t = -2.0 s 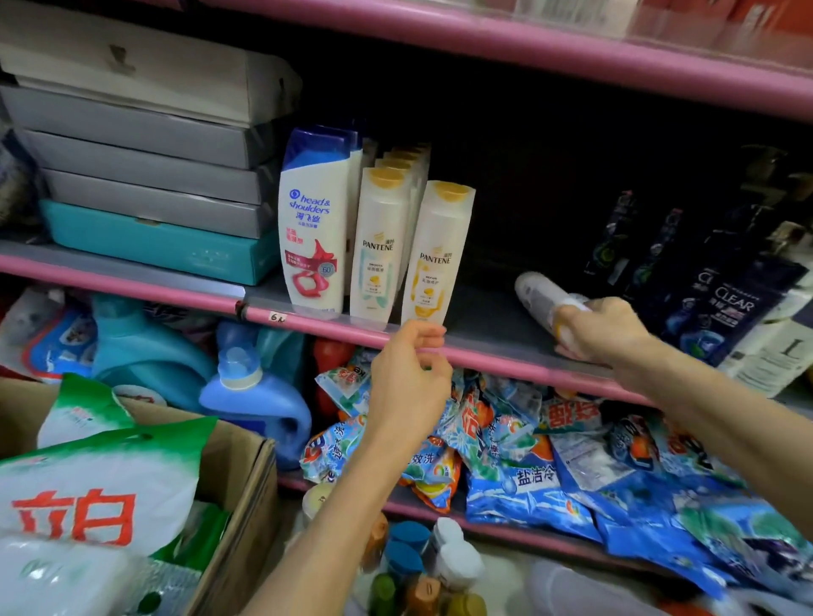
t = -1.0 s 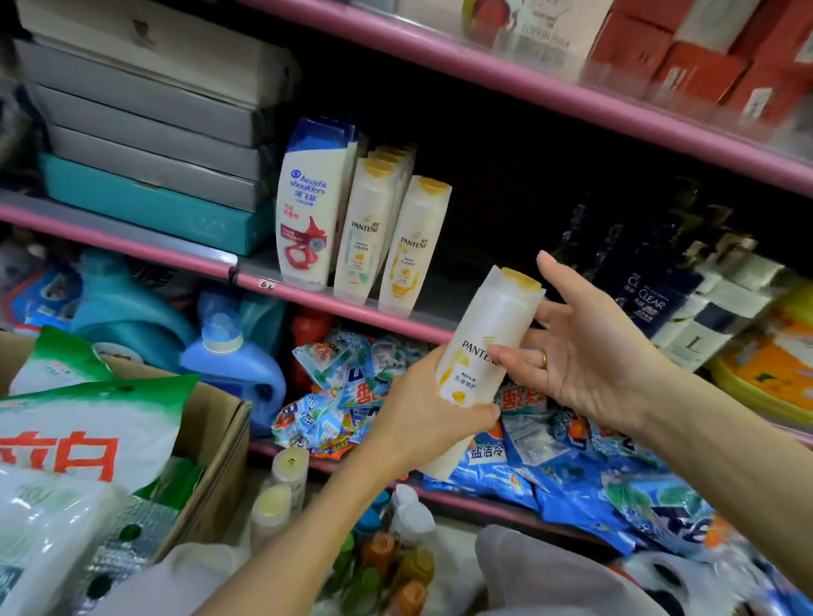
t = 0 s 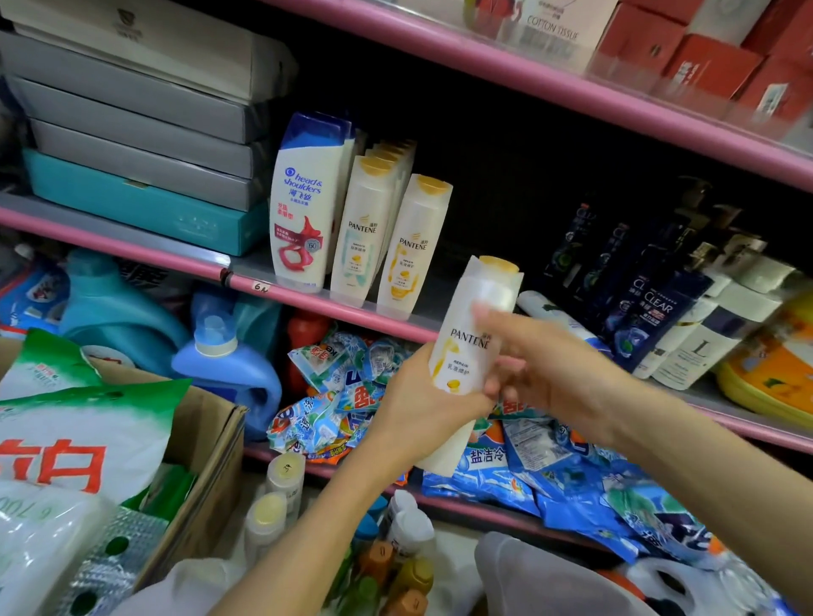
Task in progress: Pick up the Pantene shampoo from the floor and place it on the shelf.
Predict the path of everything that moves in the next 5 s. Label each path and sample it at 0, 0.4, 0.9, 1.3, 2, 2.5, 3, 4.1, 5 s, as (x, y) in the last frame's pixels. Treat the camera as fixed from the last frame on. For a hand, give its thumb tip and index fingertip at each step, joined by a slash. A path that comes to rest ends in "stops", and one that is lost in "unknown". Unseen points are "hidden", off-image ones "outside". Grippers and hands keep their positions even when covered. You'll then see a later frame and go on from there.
small white Pantene bottle with yellow label: (464, 358) (507, 282) (459, 249) (449, 237) (423, 201) (427, 188) (430, 184) hidden hidden
left hand: (491, 402)/(481, 371) (494, 371)/(473, 345) (419, 321)/(382, 275) (422, 328)/(383, 278) (420, 329)/(379, 275) (417, 329)/(376, 277) (415, 327)/(377, 274) (286, 503)/(280, 493) (286, 525)/(270, 495)
right hand: (469, 308)/(452, 335) (497, 278)/(495, 273) (449, 248)/(460, 236) (420, 279)/(429, 262) (397, 291)/(400, 268) (400, 289)/(398, 268) (400, 291)/(398, 270) (381, 493)/(376, 486) (285, 507)/(278, 450)

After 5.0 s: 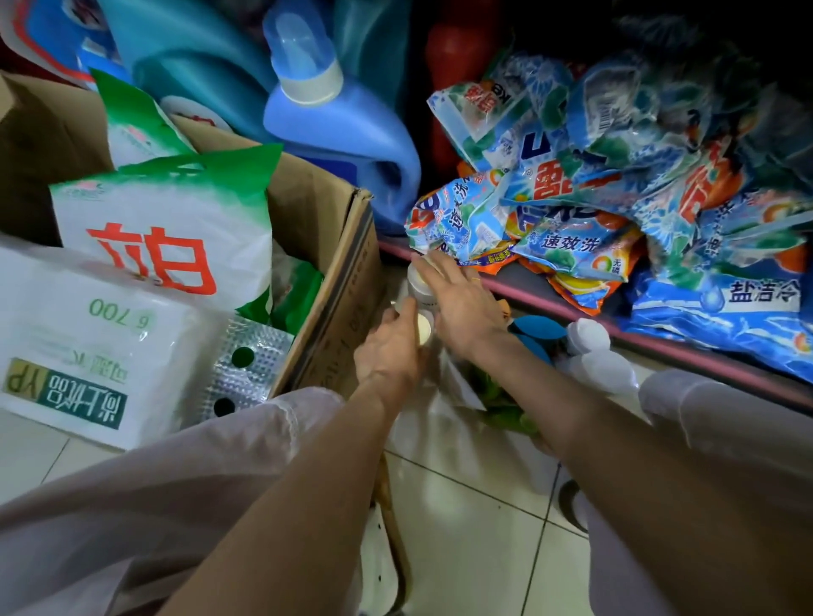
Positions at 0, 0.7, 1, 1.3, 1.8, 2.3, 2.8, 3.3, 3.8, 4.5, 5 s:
large white Pantene bottle with teal label: (418, 333) (398, 346) (385, 263) hidden hidden hidden hidden hidden hidden hidden hidden
large white Pantene bottle with teal and navy label: (423, 285) (473, 292) (689, 227) hidden hidden hidden hidden hidden hidden hidden hidden
left hand: (432, 342)/(412, 305) (409, 329)/(371, 313) (400, 182)/(329, 183) outside unknown
right hand: (431, 323)/(418, 253) (477, 302)/(501, 257) outside unknown

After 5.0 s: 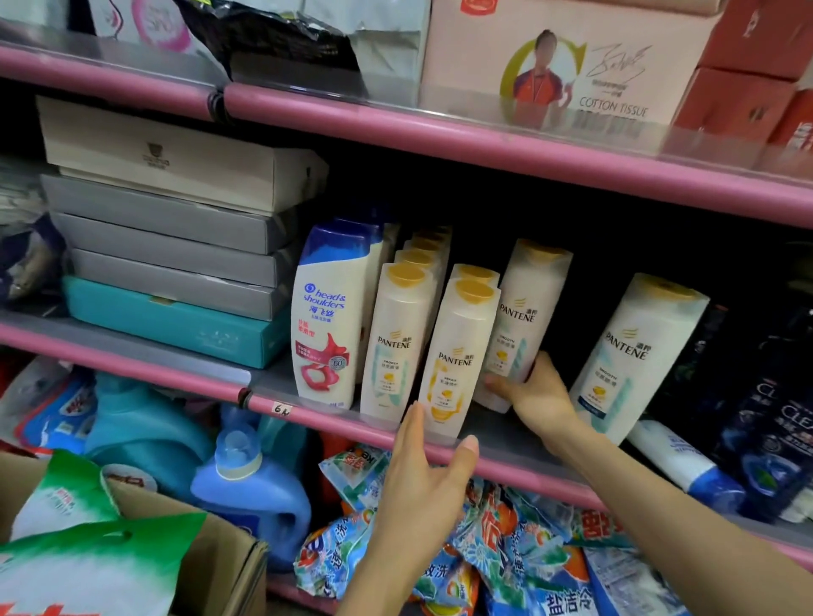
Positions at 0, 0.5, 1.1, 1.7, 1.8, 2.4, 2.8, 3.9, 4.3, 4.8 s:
large white Pantene bottle with teal label: (521, 326) (494, 288) (481, 271) (480, 267) (481, 265) (482, 255) stops
large white Pantene bottle with teal and navy label: (634, 359) (634, 359) (634, 359) (634, 359) (634, 359) (622, 367) (663, 362) outside outside (621, 332)
left hand: (472, 433)/(417, 388) (462, 438)/(416, 389) (458, 434)/(412, 387) (457, 432)/(412, 386) (457, 431)/(412, 384) (453, 468)/(448, 439) (481, 500)/(487, 513) (491, 547)/(506, 560) (505, 524)/(521, 553) (480, 436)/(442, 390)
right hand: (482, 375)/(509, 356) (457, 370)/(470, 340) (450, 380)/(455, 344) (449, 387)/(453, 351) (450, 388)/(454, 351) (590, 395)/(677, 367) (591, 383)/(606, 368) outside outside (558, 365)/(577, 340)

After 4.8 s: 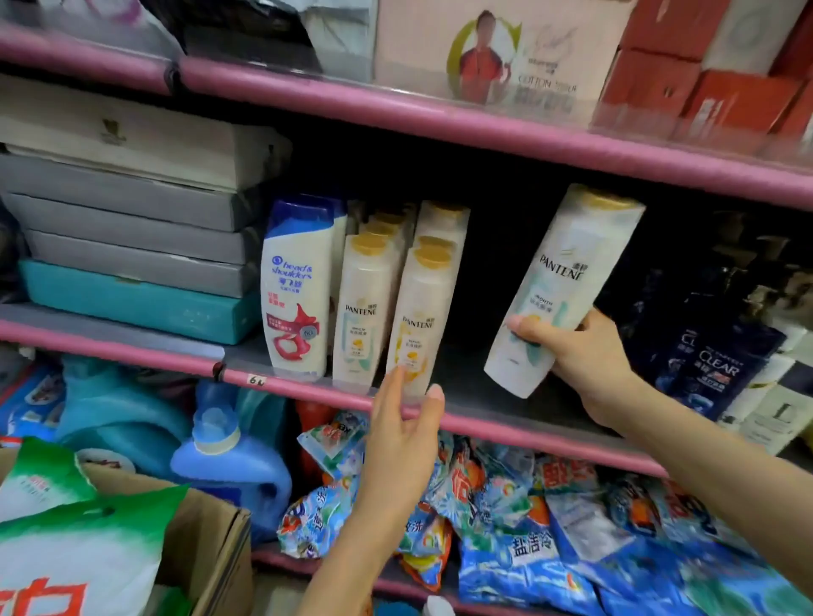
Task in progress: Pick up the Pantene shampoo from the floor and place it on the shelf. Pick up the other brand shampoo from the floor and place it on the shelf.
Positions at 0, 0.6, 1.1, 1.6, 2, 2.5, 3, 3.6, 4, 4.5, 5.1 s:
large white Pantene bottle with teal and navy label: (564, 291) (500, 303) (479, 272) (457, 211) (453, 208) (450, 205) hidden hidden hidden hidden hidden
left hand: (439, 385)/(406, 350) (427, 381)/(390, 350) (414, 384)/(380, 350) (408, 383)/(373, 348) (412, 391)/(380, 355) (407, 385)/(380, 354) (382, 383)/(386, 364) (348, 583)/(351, 589) outside outside outside
right hand: (508, 321)/(526, 299) (465, 346)/(483, 324) (449, 315)/(462, 299) (429, 325)/(432, 313) (427, 325)/(433, 305) (425, 328)/(428, 302) (475, 336)/(479, 313) (428, 556)/(423, 542) outside outside outside

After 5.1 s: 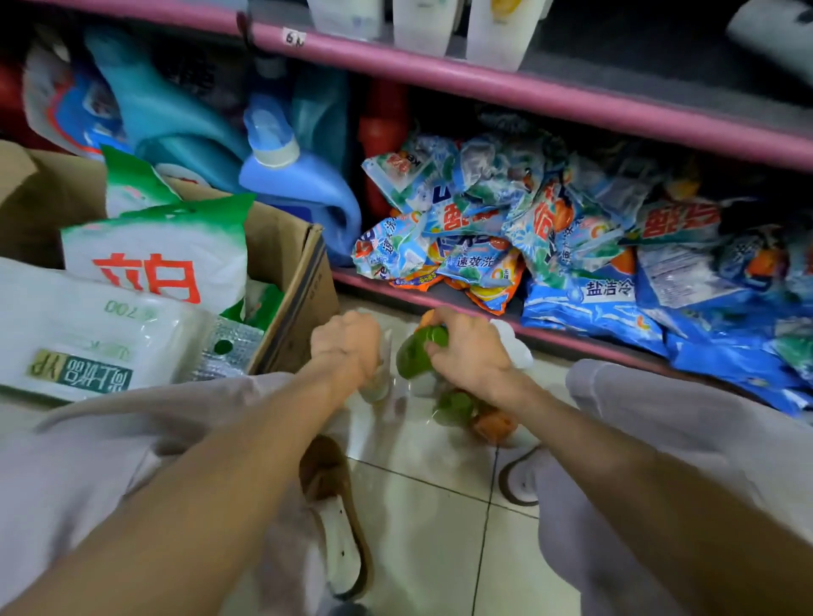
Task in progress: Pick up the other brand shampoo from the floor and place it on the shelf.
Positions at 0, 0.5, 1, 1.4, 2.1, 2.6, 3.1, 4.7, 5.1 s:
white Pantene tube with gold cap: (376, 366) (385, 265) (422, 118) (472, 87) (572, 120) (629, 9) outside hidden hidden
green shampoo bottle: (420, 351) (543, 276) outside (812, 56) stops
left hand: (371, 342)/(361, 324) (339, 199)/(339, 222) (324, 114)/(336, 121) (350, 77)/(384, 92) (463, 55)/outside (625, 307)/(591, 5) (575, 81)/outside (529, 56)/outside unknown
right hand: (430, 339)/(427, 321) (610, 267)/(617, 256) outside (801, 119)/outside (515, 196)/(536, 146) (542, 111)/(561, 69) outside outside unknown

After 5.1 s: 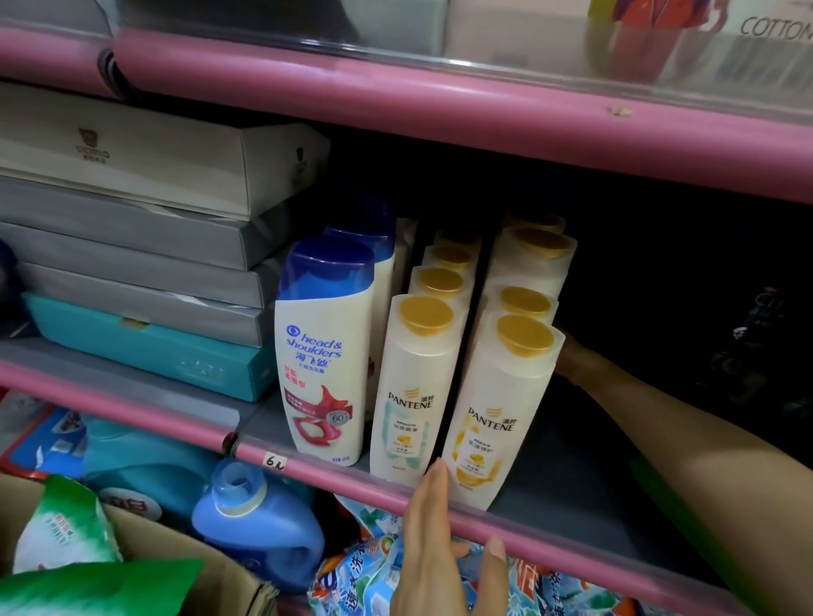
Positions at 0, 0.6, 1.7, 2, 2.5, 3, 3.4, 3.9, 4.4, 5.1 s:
green shampoo bottle: (686, 531) (686, 531) (686, 531) (686, 531) (677, 502) (724, 518) outside outside (663, 501) (588, 455)

